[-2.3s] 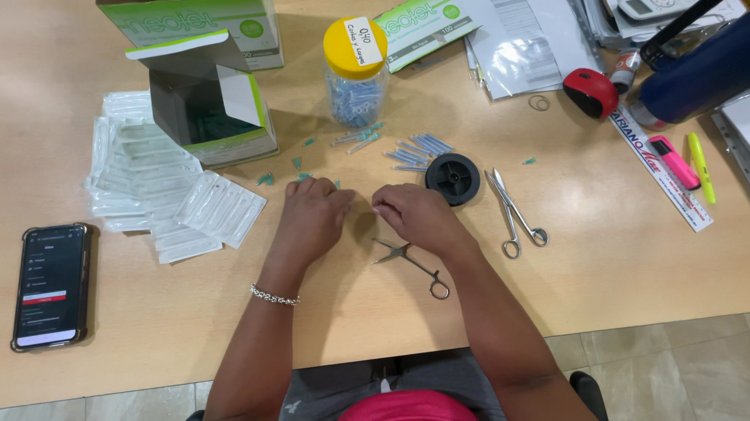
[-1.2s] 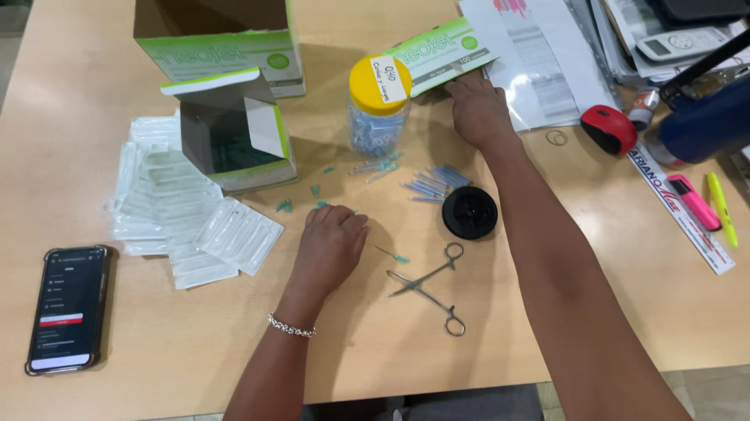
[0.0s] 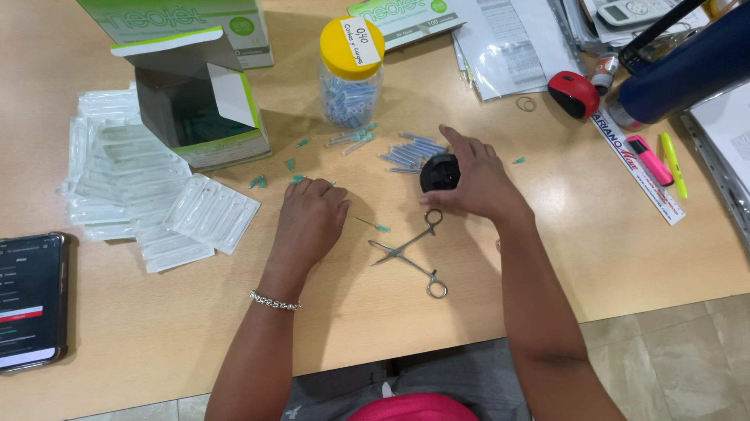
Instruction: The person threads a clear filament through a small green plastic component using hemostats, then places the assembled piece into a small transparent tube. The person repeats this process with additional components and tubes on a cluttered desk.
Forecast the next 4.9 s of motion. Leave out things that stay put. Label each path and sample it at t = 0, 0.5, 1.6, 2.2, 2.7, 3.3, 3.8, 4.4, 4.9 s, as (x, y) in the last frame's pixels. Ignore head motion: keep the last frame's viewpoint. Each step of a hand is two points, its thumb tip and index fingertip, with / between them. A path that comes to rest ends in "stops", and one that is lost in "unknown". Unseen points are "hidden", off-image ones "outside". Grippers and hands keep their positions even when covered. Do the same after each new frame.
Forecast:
black filament spool: (441, 175) (414, 177) (487, 187) (519, 195) (644, 184) (604, 196) (525, 207) (473, 219) (478, 203)
left hand: (346, 203)/(343, 194) (368, 197)/(367, 167) (295, 175)/(299, 165) (40, 86)/(67, 79) outside outside (251, 274)/(230, 235) (437, 264)/(438, 254) (469, 236)/(461, 235)
right hand: (421, 201)/(443, 126) (399, 225)/(435, 126) (474, 195)/(521, 157) (512, 217)/(531, 181) (628, 203)/(597, 175) (562, 208)/(589, 189) (485, 229)/(515, 212) (442, 243)/(465, 221) (478, 218)/(499, 205)

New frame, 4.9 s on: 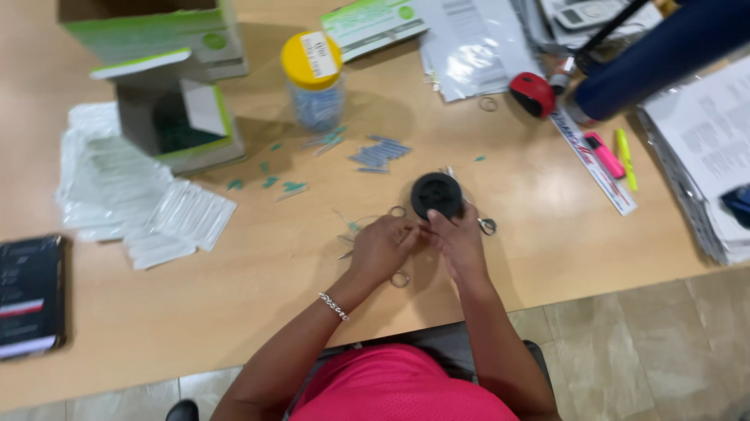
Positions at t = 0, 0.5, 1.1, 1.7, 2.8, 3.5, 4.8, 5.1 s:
black filament spool: (436, 196) (411, 167) stops
steel scissors: (478, 218) (463, 202) (468, 208) (442, 227) (456, 211) (462, 204) stops
needle with green plastic hub: (350, 225) hidden hidden hidden hidden hidden (323, 219) (319, 205)
clear filament strand: hidden hidden (406, 234) (406, 237) (420, 223) hidden (448, 199) (440, 205)
left hand: (422, 229)/(417, 228) (399, 207)/(397, 206) (395, 208)/(393, 208) (393, 211)/(394, 210) (369, 199)/(370, 203) (334, 235)/(338, 232) (307, 233)/(309, 220) (310, 229)/(313, 226)
right hand: (430, 211)/(452, 198) (464, 237)/(469, 219) (477, 242)/(485, 234) (433, 255)/(442, 249) (438, 248)/(455, 238) (368, 260)/(369, 240) (495, 125)/(499, 118) (480, 137)/(483, 135)

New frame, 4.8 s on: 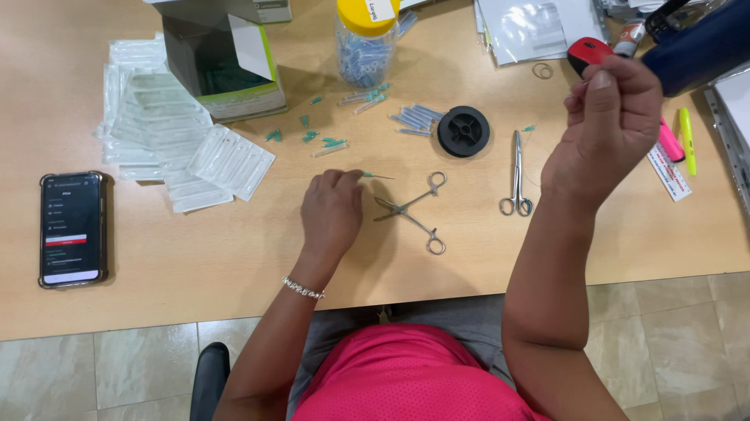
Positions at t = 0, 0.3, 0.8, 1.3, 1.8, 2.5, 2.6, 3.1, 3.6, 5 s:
needle with green plastic hub: (370, 175) (368, 160) (363, 135) (365, 150) (329, 126) (340, 128) (342, 129) (346, 131) stops
clear filament strand: (526, 158) (511, 165) (492, 174) (490, 182) (486, 184) (481, 188) stops
left hand: (356, 186)/(360, 173) (357, 183)/(362, 180) (359, 137)/(364, 137) (377, 159)/(374, 146) (339, 126)/(344, 125) (351, 131)/(353, 124) (352, 132)/(354, 128) (356, 132)/(357, 132) stops
right hand: (601, 77)/(608, 67) (573, 93)/(577, 90) (400, 120)/(403, 116) (384, 146)/(384, 144) (395, 138)/(397, 134) (389, 147)/(391, 141) (388, 148)/(392, 142) (389, 153)/(391, 152) stops

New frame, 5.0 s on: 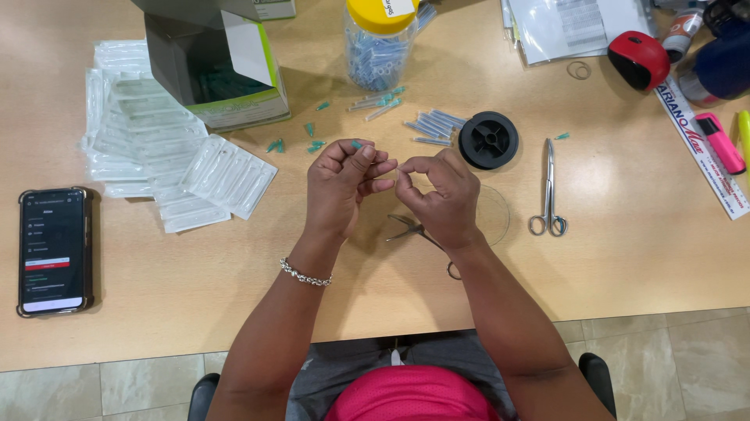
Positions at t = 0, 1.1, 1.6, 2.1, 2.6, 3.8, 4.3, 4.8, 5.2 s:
needle with green plastic hub: (357, 145) (346, 141) (355, 144) (357, 146) (357, 145) (387, 166) (397, 173) (407, 179) (407, 181)
clear filament strand: (509, 213) (493, 212) hidden hidden hidden (464, 203) hidden hidden hidden
left hand: (370, 146)/(371, 146) (357, 141)/(359, 140) (368, 146)/(368, 144) (370, 147)/(370, 146) (368, 147)/(369, 145) (397, 175)/(398, 173) (411, 191)/(412, 185) stops
right hand: (407, 169)/(406, 170) (394, 171)/(402, 160) (395, 167)/(400, 162) (395, 168)/(400, 160) (398, 166)/(400, 164) (603, 110)/(610, 116) (400, 169)/(429, 131) (457, 134)/(459, 132) (408, 167)/(411, 150)

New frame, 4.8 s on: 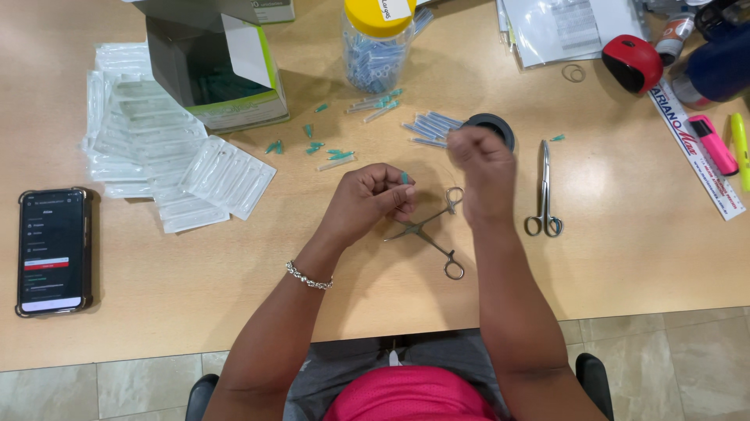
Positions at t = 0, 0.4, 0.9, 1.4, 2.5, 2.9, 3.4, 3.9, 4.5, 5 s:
needle with green plastic hub: (404, 179) (404, 181) (409, 185) (416, 199) (410, 190) stops
clear filament strand: hidden hidden (414, 161) (419, 168) (377, 150) (379, 125) (404, 164) (434, 160) (402, 153) (394, 151)
left hand: (411, 190)/(411, 185) (412, 191)/(410, 186) (413, 195)/(416, 192) (421, 212)/(426, 205) (417, 198)/(417, 191) stops
right hand: (454, 134)/(455, 133) (405, 167)/(408, 150) (413, 160)/(416, 156) (420, 151)/(419, 146) (406, 173)/(403, 165) (419, 153)/(422, 153) (411, 166)/(408, 160) (449, 132)/(448, 134) (412, 173)/(411, 162) (410, 173)/(411, 169)

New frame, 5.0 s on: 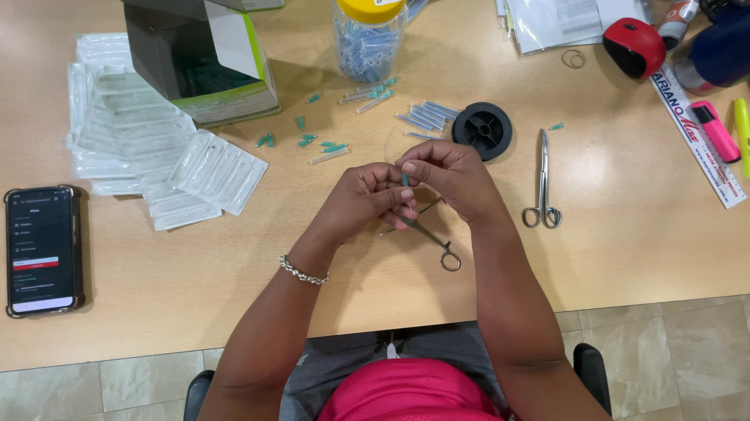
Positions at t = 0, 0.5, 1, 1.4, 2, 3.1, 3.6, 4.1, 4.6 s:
steel hemostat clamp: (424, 229) (424, 229) (424, 229) (424, 229) (424, 229) (418, 244) (412, 229) (431, 195) (410, 107)
needle with green plastic hub: (405, 181) (406, 182) (407, 182) (408, 183) (401, 177) (333, 141) (324, 137) (318, 134) (337, 141)
clear filament strand: (388, 143) (392, 139) (390, 139) (391, 139) (392, 145) (388, 160) (380, 168) (368, 166) (361, 137)
left hand: (411, 193)/(415, 186) (413, 194)/(417, 187) (414, 195)/(417, 188) (414, 196)/(418, 188) (408, 190)/(412, 181) (355, 137)/(346, 136) (342, 129)/(334, 130) (333, 124)/(327, 126) (356, 138)/(349, 138)
right hand: (405, 165)/(406, 160) (406, 159)/(406, 159) (404, 161)/(406, 164) (405, 160)/(407, 164) (413, 149)/(400, 144) (456, 268)/(449, 237) (449, 253)/(449, 229) (406, 244)/(435, 213) (356, 136)/(362, 126)

